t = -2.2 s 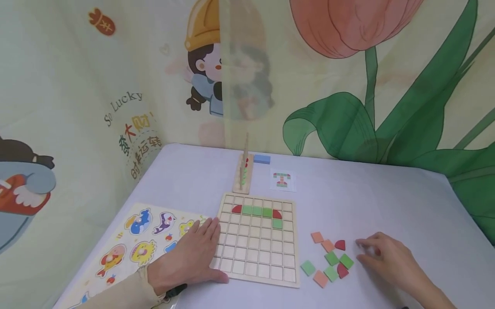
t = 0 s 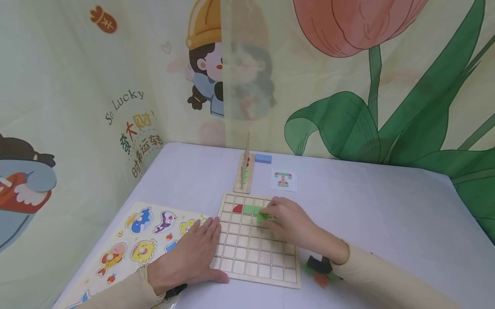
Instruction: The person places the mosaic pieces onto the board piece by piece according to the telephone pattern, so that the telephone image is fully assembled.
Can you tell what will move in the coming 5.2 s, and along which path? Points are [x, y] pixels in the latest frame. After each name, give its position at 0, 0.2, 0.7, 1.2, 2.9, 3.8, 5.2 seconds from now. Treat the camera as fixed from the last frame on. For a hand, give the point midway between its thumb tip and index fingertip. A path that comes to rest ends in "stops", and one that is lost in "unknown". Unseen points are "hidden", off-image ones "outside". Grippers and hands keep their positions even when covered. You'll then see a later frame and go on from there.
green square tile: [262, 220] [250, 208] [236, 214] stops
orange square tile: hidden hidden hidden hidden hidden [319, 238] [257, 218]
right hand: [260, 221] [248, 212] [236, 220] [235, 223] [281, 221] [312, 240] [252, 222]

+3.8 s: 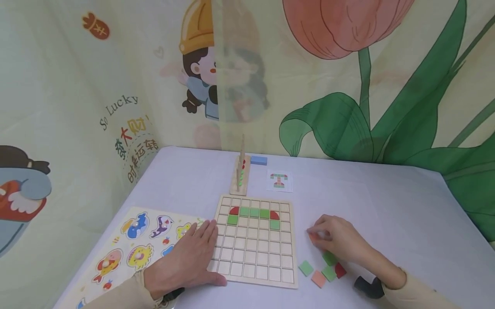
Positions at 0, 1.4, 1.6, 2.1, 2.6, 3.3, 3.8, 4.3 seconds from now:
orange square tile: [315, 237] [254, 220] stops
right hand: [309, 240] [249, 223] [247, 225] [248, 225] [249, 224] [270, 223] [315, 240] [321, 248]

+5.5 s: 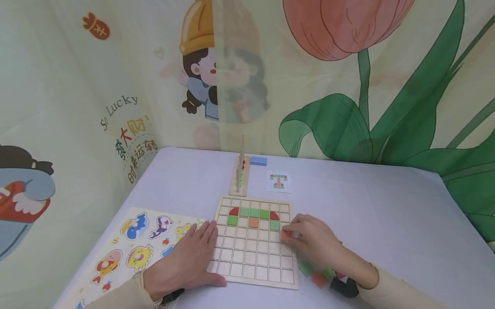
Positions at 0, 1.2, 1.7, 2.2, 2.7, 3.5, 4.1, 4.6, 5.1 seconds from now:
orange square tile: [285, 235] [252, 233] stops
orange square tile: [319, 280] [319, 280] [319, 280] [319, 280] [319, 280] [316, 279] [315, 277] [314, 265] [275, 244]
right hand: [282, 237] [251, 240] [250, 237] [282, 236] [310, 262] [309, 281] [311, 283] [309, 269] [271, 247]

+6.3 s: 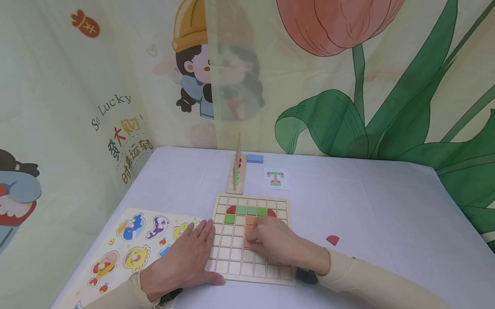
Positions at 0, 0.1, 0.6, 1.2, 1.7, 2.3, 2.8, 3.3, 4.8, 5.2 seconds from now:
red quarter-circle tile: [333, 240] [333, 240] [333, 240] [333, 240] [331, 239] [314, 238] [278, 235] [264, 239] [260, 244] [260, 244]
right hand: [248, 248] [249, 248] [254, 241] [317, 240] [329, 244] [309, 241] [273, 239] [259, 243] [266, 239] [298, 242]

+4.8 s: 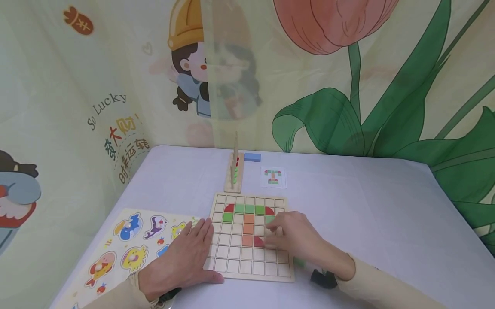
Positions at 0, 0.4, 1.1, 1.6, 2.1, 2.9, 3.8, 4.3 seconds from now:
red quarter-circle tile: hidden hidden [335, 261] [333, 259] [331, 249] [259, 236] [236, 240] [235, 241]
right hand: [264, 237] [296, 240] [333, 265] [331, 265] [329, 254] [256, 242] [234, 245] [234, 247]

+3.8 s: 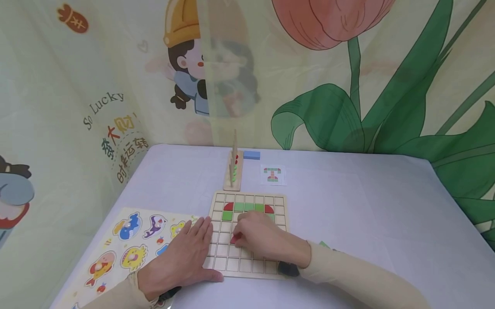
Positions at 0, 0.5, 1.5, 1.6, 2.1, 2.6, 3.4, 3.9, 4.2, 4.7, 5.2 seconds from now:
green square tile: [299, 259] [299, 259] [299, 259] [299, 259] [299, 259] [299, 254] [280, 243] [240, 249] [235, 252] stops
right hand: [233, 244] [234, 245] [251, 235] [259, 234] [295, 250] [298, 258] [275, 247] [234, 250] [230, 253] stops

